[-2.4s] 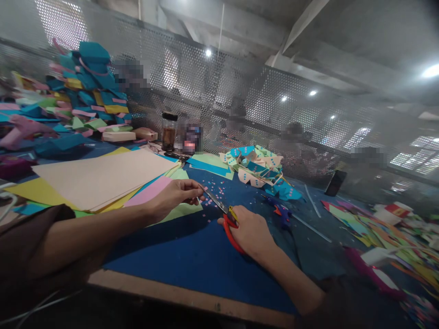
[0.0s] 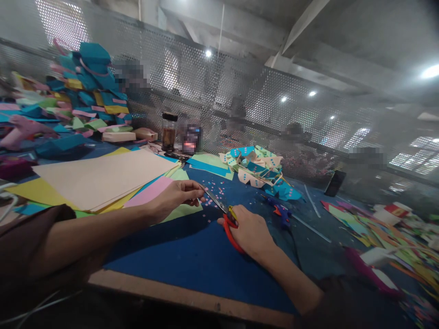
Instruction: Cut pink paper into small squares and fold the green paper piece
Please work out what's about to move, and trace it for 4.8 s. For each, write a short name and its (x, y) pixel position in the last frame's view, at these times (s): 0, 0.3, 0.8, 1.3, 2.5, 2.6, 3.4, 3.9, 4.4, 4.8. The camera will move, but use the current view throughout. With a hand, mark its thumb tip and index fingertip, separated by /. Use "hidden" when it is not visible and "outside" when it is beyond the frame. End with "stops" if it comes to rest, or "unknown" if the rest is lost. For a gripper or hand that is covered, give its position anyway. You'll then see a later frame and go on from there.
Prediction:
thin pink paper strip: (199, 200) (199, 200) (199, 200) (199, 200) (199, 197) (199, 197) (200, 197) (201, 197) (204, 189) (203, 190)

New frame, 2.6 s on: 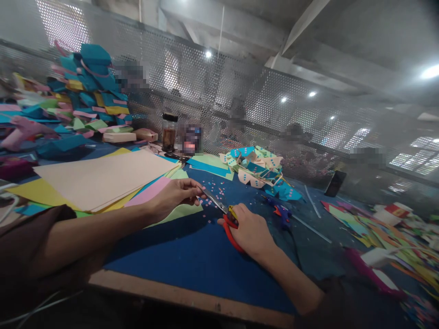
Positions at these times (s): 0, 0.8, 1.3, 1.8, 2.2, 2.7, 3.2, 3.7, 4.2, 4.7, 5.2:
thin pink paper strip: (199, 197) (200, 197) (201, 197) (204, 190) (204, 190) (203, 187) (204, 192) (206, 194) (206, 195) stops

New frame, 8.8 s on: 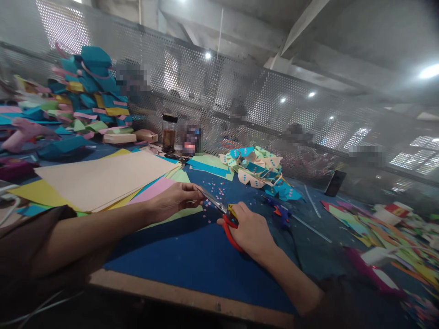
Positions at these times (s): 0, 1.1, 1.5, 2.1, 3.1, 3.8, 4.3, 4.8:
right hand: (219, 220)/(231, 216) (222, 219)/(232, 214) (224, 218)/(232, 215) (224, 218)/(232, 216) (222, 219)/(233, 215) (223, 218)/(232, 213) (227, 216)/(233, 213) (235, 216)/(234, 213)

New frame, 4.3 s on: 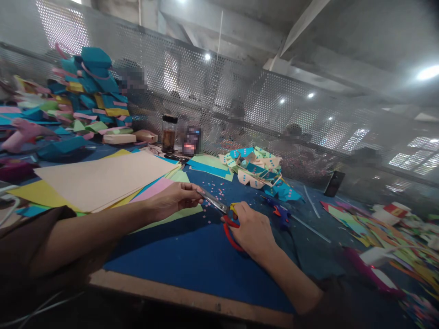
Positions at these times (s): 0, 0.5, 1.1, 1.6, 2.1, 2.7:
red and yellow handled scissors: (228, 212) (229, 212) (230, 209) (230, 209) (231, 208) (242, 197)
left hand: (204, 197)/(203, 194) (204, 197)/(202, 196) (203, 194)/(202, 195) (204, 194)/(202, 195) (201, 188)/(196, 192) (196, 185)/(199, 185)
right hand: (226, 217)/(233, 213) (234, 217)/(234, 214) (226, 214)/(235, 213) (225, 214)/(234, 212) (226, 213)/(235, 210) (231, 199)/(234, 213)

